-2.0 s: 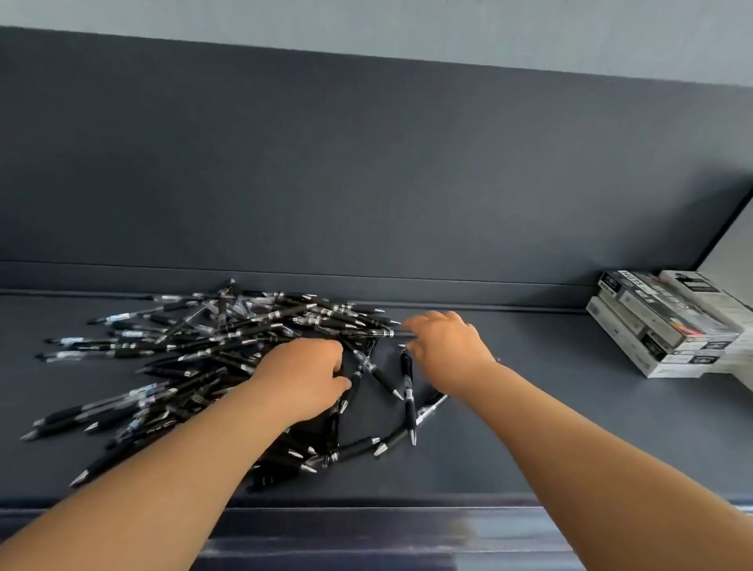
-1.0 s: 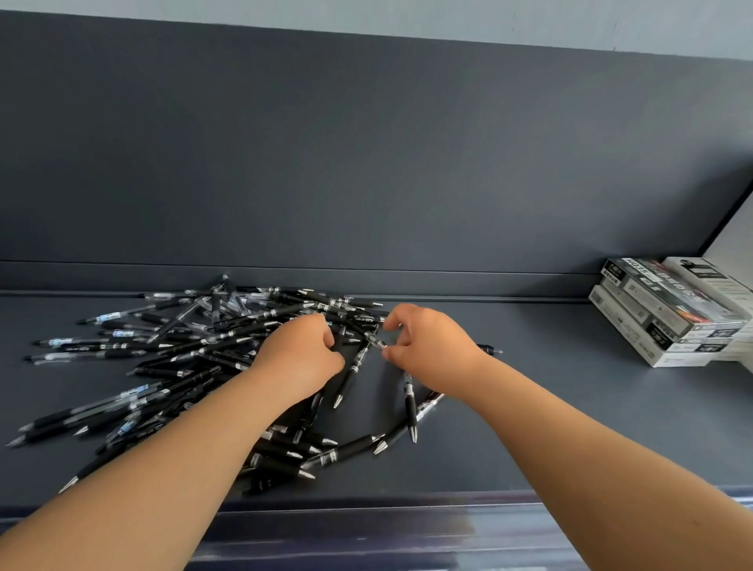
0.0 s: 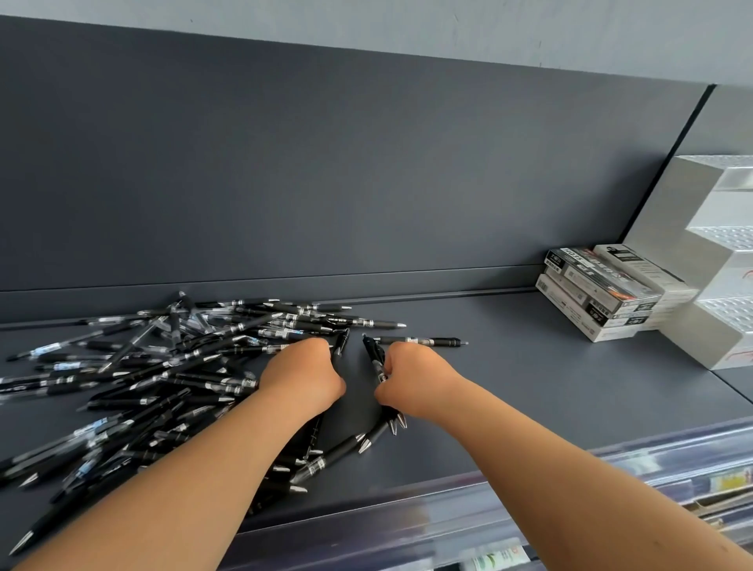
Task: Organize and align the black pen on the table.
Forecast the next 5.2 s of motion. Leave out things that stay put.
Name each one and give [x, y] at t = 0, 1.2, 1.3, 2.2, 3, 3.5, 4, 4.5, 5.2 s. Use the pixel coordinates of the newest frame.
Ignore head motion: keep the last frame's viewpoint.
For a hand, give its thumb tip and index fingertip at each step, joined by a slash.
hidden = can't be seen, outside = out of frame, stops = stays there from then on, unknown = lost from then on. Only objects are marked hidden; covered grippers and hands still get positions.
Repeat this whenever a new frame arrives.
small bunch of black pens: [329, 383] [512, 328] [531, 327] [586, 336] [586, 336] [586, 336] [586, 336] [586, 336] hidden
small bunch of black pens: [384, 380] [507, 329] [523, 328] [538, 337] stops
black retractable pen: [322, 461] [322, 461] [322, 461] [322, 461] [400, 398] [345, 349] [345, 339] [449, 335] [438, 342]
pair of black pens: hidden hidden hidden [456, 339] [403, 340] [389, 311] [379, 311] [489, 333] [487, 337]
left hand: [329, 378]/[323, 375] [470, 326]/[468, 325] [484, 330]/[484, 328] [453, 310]/[451, 304] [420, 423]/[398, 409] [355, 365]/[353, 375] [360, 350]/[361, 339] [462, 341]/[464, 333] [430, 343]/[402, 316]
right hand: [389, 387]/[392, 378] [514, 335]/[507, 321] [529, 334]/[523, 320] [500, 310]/[499, 303] [419, 342]/[412, 333] [410, 313]/[406, 310] [413, 318]/[397, 306] [505, 340]/[499, 321] [453, 335]/[442, 301]

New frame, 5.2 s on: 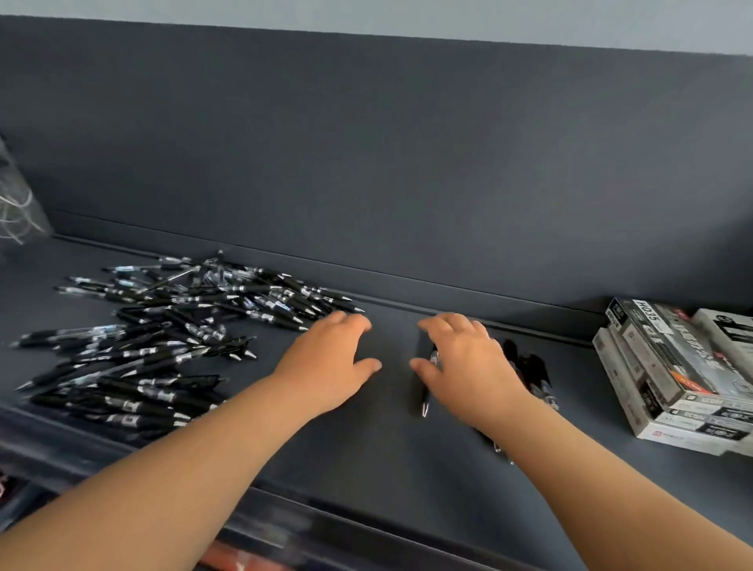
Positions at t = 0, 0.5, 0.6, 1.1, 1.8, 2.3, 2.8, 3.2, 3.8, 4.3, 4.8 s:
black retractable pen: hidden hidden hidden [202, 347] [153, 282] [153, 274] [179, 266] [189, 258] [220, 276] [310, 288] hidden
small bunch of black pens: hidden hidden hidden hidden [203, 332] [222, 309] [239, 281] [255, 264] [257, 270] [323, 289] [423, 348]
left hand: [382, 355]/[369, 319] [206, 340]/[209, 309] [190, 343]/[197, 312] [196, 356]/[186, 355] [151, 288]/[147, 293] [143, 281]/[145, 284] [167, 274]/[168, 282] [179, 269]/[176, 278] [229, 270]/[223, 277] [301, 298]/[310, 297] [269, 345]/[278, 322]
right hand: [409, 354]/[419, 315] [247, 374]/[251, 329] [232, 376]/[236, 332] [235, 351]/[242, 333] [203, 345]/[221, 330] [240, 328]/[235, 318] [243, 299]/[250, 301] [260, 279]/[267, 287] [251, 289]/[255, 295] [315, 318]/[316, 310] [437, 383]/[438, 352]

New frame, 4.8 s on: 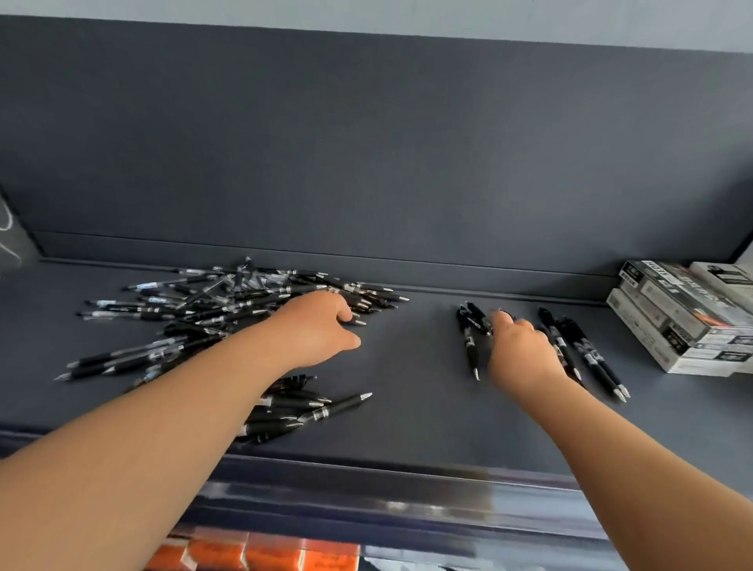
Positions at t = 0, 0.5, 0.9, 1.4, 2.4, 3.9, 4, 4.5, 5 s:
small bunch of black pens: [486, 324] [492, 346] stops
bunch of black pens: [273, 412] [273, 412] [261, 380] [263, 358] [265, 344] [281, 337] [283, 328] [326, 312] [429, 316]
pair of black pens: hidden [314, 413] [303, 368] [329, 352] [337, 340] [365, 322] [366, 319] [394, 299] [516, 316]
left hand: [358, 338]/[354, 317] [272, 398]/[277, 363] [253, 383]/[267, 348] [269, 344]/[261, 334] [250, 337]/[247, 347] [262, 345]/[263, 347] [276, 337]/[269, 342] [334, 313]/[334, 313] [435, 319]/[440, 316]
right hand: [507, 352]/[498, 325] [316, 420]/[299, 374] [306, 382]/[310, 358] [341, 352]/[353, 335] [352, 335]/[351, 330] [379, 338]/[375, 336] [378, 336]/[375, 336] [394, 316]/[389, 317] [517, 335]/[527, 339]

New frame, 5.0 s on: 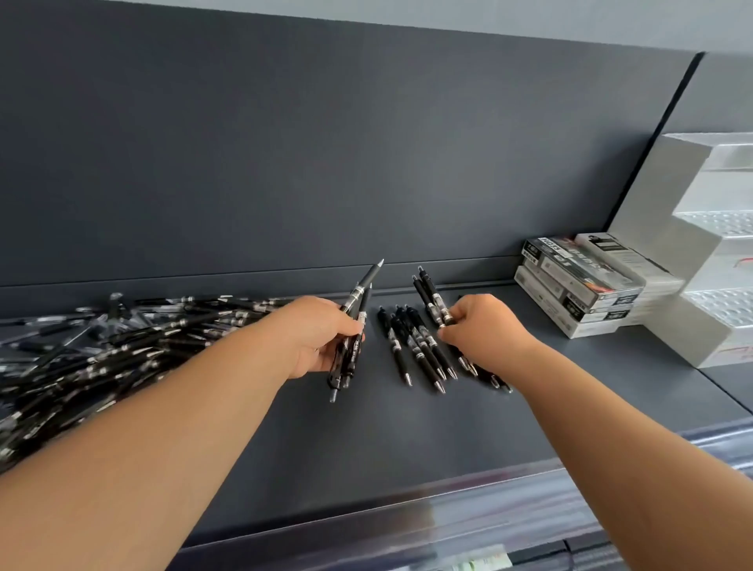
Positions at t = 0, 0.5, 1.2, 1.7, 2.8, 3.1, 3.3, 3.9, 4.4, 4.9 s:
bunch of black pens: [352, 330] [424, 333] [406, 346] hidden hidden hidden hidden hidden hidden hidden
pair of black pens: [439, 312] [478, 328] hidden hidden hidden hidden hidden hidden hidden hidden
pair of black pens: hidden hidden hidden hidden outside outside outside [6, 363] [37, 351] [55, 342]
small bunch of black pens: hidden hidden hidden hidden [99, 414] [113, 370] [115, 341] [129, 348] [137, 356] [144, 359]
left hand: [359, 332]/[363, 327] [422, 314]/[425, 330] [389, 310]/[369, 306] [190, 350]/[174, 316] outside outside outside outside [10, 374]/[29, 365] [27, 365]/[46, 354]
right hand: [442, 332]/[452, 334] [467, 340]/[475, 324] [416, 324]/[415, 298] [243, 363]/[225, 325] [117, 414]/[117, 408] [134, 377]/[137, 372] [141, 355]/[143, 352] [131, 364]/[128, 341] [133, 363]/[140, 345] [137, 372]/[146, 349]

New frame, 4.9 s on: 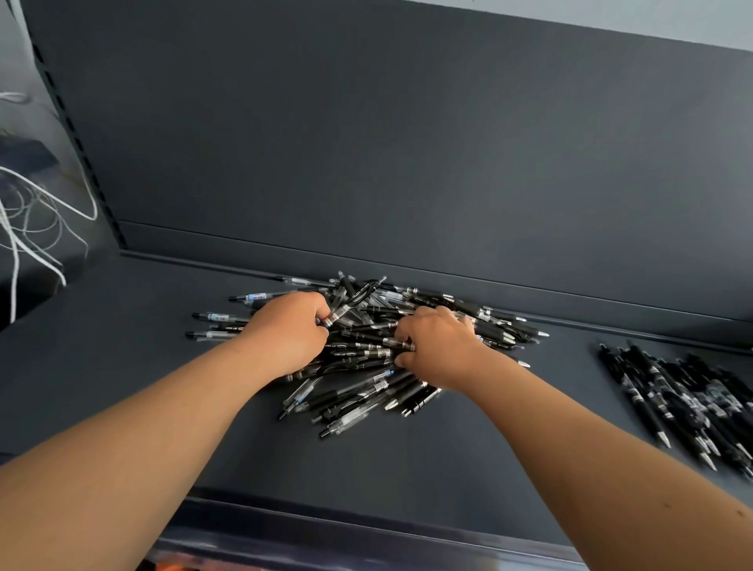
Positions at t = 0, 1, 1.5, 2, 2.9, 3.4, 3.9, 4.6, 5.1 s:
pair of black pens: [341, 311] [398, 284] [534, 325] [641, 373] [644, 402] hidden hidden hidden hidden
small bunch of black pens: [397, 343] [457, 307] [565, 332] [728, 376] [714, 436] hidden hidden hidden hidden
pair of black pens: hidden hidden hidden hidden hidden hidden [390, 315] [410, 319] [408, 305]
small bunch of black pens: hidden hidden hidden hidden hidden [498, 344] [466, 324] [473, 320] [478, 316]
left hand: [320, 325]/[331, 319] [400, 311]/[403, 302] [536, 335]/[540, 327] [649, 389]/[640, 383] [622, 380]/[601, 374] [443, 337]/[427, 311] [385, 311]/[385, 295] [397, 322]/[386, 328] [379, 307]/[395, 299]
right hand: [394, 354]/[394, 332] [452, 322]/[442, 330] [557, 353]/[547, 364] [709, 402]/[719, 407] [670, 382]/[686, 378] [516, 345]/[507, 331] [479, 332]/[475, 318] [483, 332]/[480, 324] [483, 336]/[482, 325]

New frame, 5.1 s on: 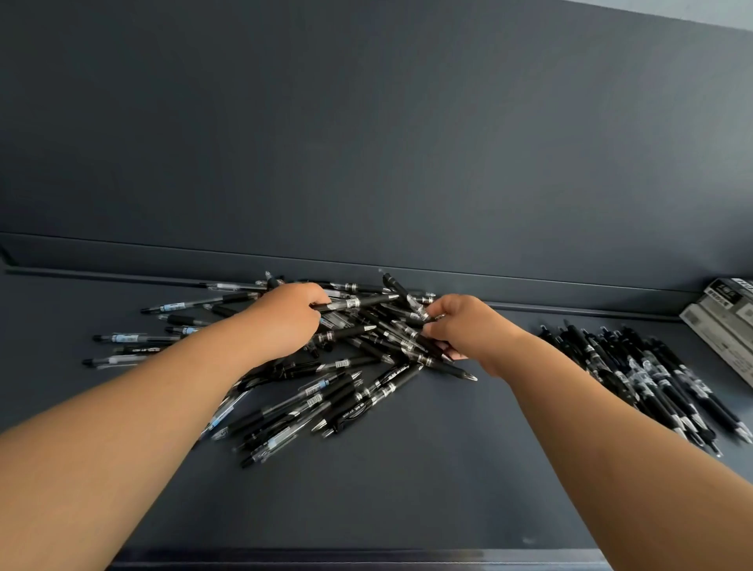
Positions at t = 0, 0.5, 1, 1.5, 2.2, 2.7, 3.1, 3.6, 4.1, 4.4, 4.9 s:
pair of black pens: [342, 305] [344, 317] [345, 318] [366, 280] [559, 346] [543, 389] [508, 368] stops
small bunch of black pens: [418, 310] [425, 322] [432, 348] [476, 320] [615, 334] [607, 364] hidden hidden hidden hidden hidden
bunch of black and clear pens: [324, 409] [324, 409] [324, 409] [324, 409] [324, 409] [324, 409] [324, 409] [324, 409] [314, 382] [310, 367] [316, 367]
left hand: [310, 310]/[329, 299] [335, 334]/[323, 332] [338, 319]/[333, 316] [374, 282]/[379, 293] [551, 350]/[568, 349] [557, 362]/[561, 364] [501, 329]/[491, 299] [346, 361]/[323, 316] [301, 390]/[290, 362] [287, 367]/[286, 352] [283, 372]/[283, 355]
right hand: [423, 330]/[423, 319] [437, 342]/[434, 320] [442, 367]/[441, 344] [469, 334]/[463, 324] [632, 363]/[611, 339] [618, 382]/[606, 367] [530, 346]/[520, 314] [375, 361]/[363, 325] [342, 398]/[334, 358] [327, 379]/[338, 351] [358, 375]/[350, 356]

